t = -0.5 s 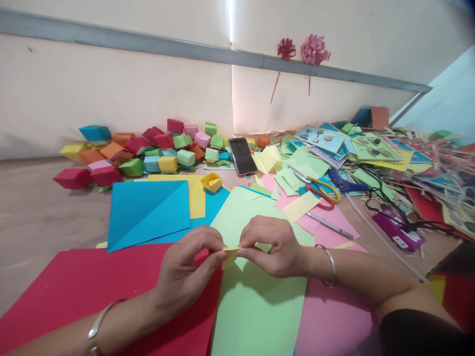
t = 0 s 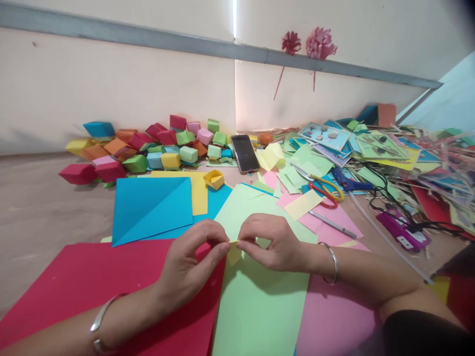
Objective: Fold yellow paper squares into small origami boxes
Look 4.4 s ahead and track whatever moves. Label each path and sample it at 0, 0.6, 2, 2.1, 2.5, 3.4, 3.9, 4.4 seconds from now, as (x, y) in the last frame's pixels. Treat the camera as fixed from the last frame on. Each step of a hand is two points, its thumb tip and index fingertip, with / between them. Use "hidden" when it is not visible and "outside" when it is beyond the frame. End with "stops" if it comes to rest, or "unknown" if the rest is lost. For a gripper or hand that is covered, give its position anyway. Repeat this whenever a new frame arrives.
pale yellow folded paper: (234, 248) (231, 251) (235, 234) (239, 237) (240, 241) (235, 230) stops
left hand: (227, 241)/(226, 250) (233, 242)/(229, 252) (226, 242)/(244, 225) (227, 244)/(246, 229) (230, 247)/(248, 239) (230, 234)/(240, 230) (231, 240)/(246, 226) (227, 242)/(245, 228)
right hand: (238, 242)/(244, 251) (240, 240)/(240, 248) (251, 227)/(244, 234) (250, 228)/(250, 237) (250, 231)/(250, 241) (249, 225)/(243, 235) (239, 237)/(241, 230) (244, 227)/(245, 231)

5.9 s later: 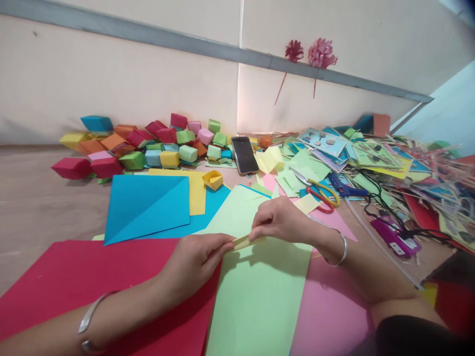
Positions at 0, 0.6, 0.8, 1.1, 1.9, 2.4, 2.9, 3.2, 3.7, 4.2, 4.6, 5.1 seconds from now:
pale yellow folded paper: (243, 242) (236, 226) (237, 232) (237, 251) (234, 237) (241, 259) (233, 252) (224, 233) (233, 215) (232, 231) (232, 231) (229, 242)
left hand: (230, 244)/(237, 250) (222, 230)/(227, 234) (227, 235)/(232, 235) (230, 244)/(233, 251) (227, 241)/(232, 239) (235, 241)/(231, 247) (224, 226)/(216, 237) (214, 210)/(206, 220) (218, 217)/(211, 222) (232, 236)/(234, 245) (236, 237)/(240, 235) (239, 237)/(240, 245)
right hand: (246, 235)/(256, 235) (246, 217)/(255, 224) (244, 224)/(252, 231) (241, 237)/(253, 249) (238, 237)/(244, 242) (232, 246)/(247, 253) (231, 247)/(242, 255) (244, 234)/(245, 245) (243, 216)/(246, 206) (247, 224)/(242, 210) (240, 219)/(244, 220) (238, 227)/(240, 233)

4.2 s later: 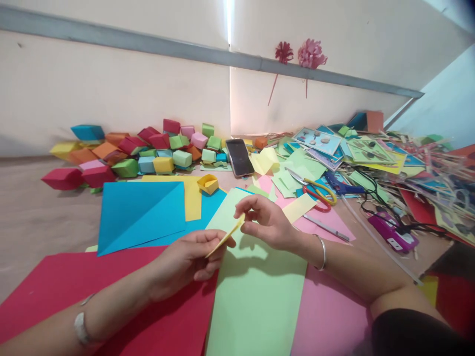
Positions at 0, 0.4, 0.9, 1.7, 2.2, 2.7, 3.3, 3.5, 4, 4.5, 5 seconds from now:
pale yellow folded paper: (227, 235) (227, 235) (225, 246) (222, 259) (221, 264) (228, 243) (230, 239) (228, 244) (226, 250) (227, 244) (231, 227)
left hand: (227, 241)/(230, 250) (231, 241)/(236, 238) (234, 241)/(237, 249) (244, 259)/(239, 266) (242, 258)/(239, 271) (240, 261)/(236, 254) (239, 269)/(236, 252) (239, 263)/(231, 268) (231, 232)/(241, 246) (231, 243)/(236, 241) (230, 236)/(231, 233)
right hand: (241, 228)/(237, 213) (235, 223)/(239, 223) (233, 231)/(236, 237) (233, 240)/(238, 246) (235, 246)/(237, 249) (239, 229)/(244, 230) (241, 222)/(247, 221) (239, 229)/(245, 227) (235, 229)/(238, 229) (238, 234)/(233, 241) (240, 223)/(237, 222)

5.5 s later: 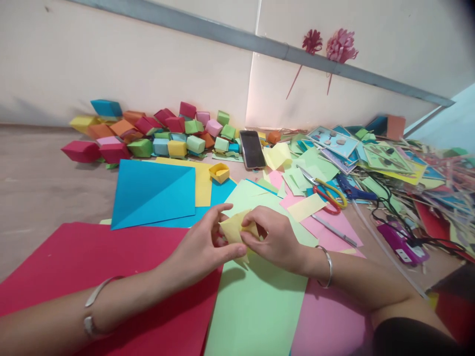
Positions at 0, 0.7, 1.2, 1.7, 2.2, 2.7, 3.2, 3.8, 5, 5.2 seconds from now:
pale yellow folded paper: (236, 232) (238, 231) (237, 225) (240, 230) (237, 227) (236, 220) (238, 223) (239, 217) (234, 211) (235, 214)
left hand: (249, 242)/(234, 208) (238, 230)/(232, 207) (237, 217)/(230, 222) (236, 217)/(232, 219) (222, 225)/(232, 218) (233, 216)/(229, 202) (233, 212)/(232, 217) (239, 213)/(233, 219) (226, 211)/(220, 201) (228, 213)/(226, 210)
right hand: (244, 230)/(246, 231) (243, 229)/(241, 223) (241, 221)/(243, 215) (245, 225)/(241, 215) (257, 215)/(244, 210) (245, 219)/(244, 201) (246, 217)/(247, 213) (246, 215)/(248, 208) (254, 219)/(238, 205) (243, 217)/(241, 215)

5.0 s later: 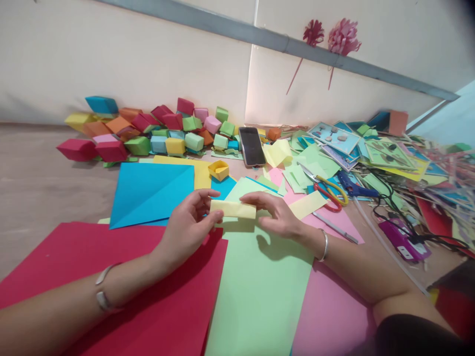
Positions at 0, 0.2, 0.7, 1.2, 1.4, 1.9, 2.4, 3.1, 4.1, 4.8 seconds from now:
pale yellow folded paper: (234, 210) (235, 212) (236, 211) (240, 218) (239, 218) (236, 216) (236, 215) (234, 220) (234, 215) (235, 211)
left hand: (226, 209)/(219, 199) (228, 212)/(226, 208) (226, 214)/(224, 209) (225, 228)/(229, 234) (222, 230)/(229, 238) (219, 222)/(226, 226) (228, 223)/(228, 218) (229, 218)/(229, 212) (232, 214)/(226, 206) (222, 207)/(226, 208)
right hand: (254, 218)/(238, 203) (243, 216)/(241, 213) (246, 215)/(245, 219) (247, 216)/(242, 220) (247, 217)/(242, 221) (248, 215)/(244, 219) (247, 215)/(242, 215) (242, 223)/(249, 226) (245, 218)/(239, 206) (245, 214)/(243, 211)

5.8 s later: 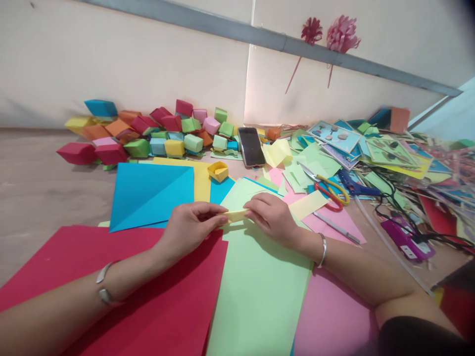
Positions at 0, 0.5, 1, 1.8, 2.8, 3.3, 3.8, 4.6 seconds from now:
pale yellow folded paper: (236, 216) (236, 225) (238, 230) (241, 225) (242, 225) (240, 225) (242, 225) (236, 225)
left hand: (227, 215)/(227, 216) (234, 222)/(234, 226) (229, 225)/(231, 232) (234, 226)/(243, 228) (218, 239)/(221, 245) (210, 242)/(226, 237) unknown
right hand: (246, 209)/(246, 214) (242, 220)/(244, 225) (246, 222)/(248, 227) (250, 217)/(251, 220) (274, 244)/(276, 253) (259, 231)/(254, 236) (266, 229)/(262, 239) (260, 216)/(257, 229)

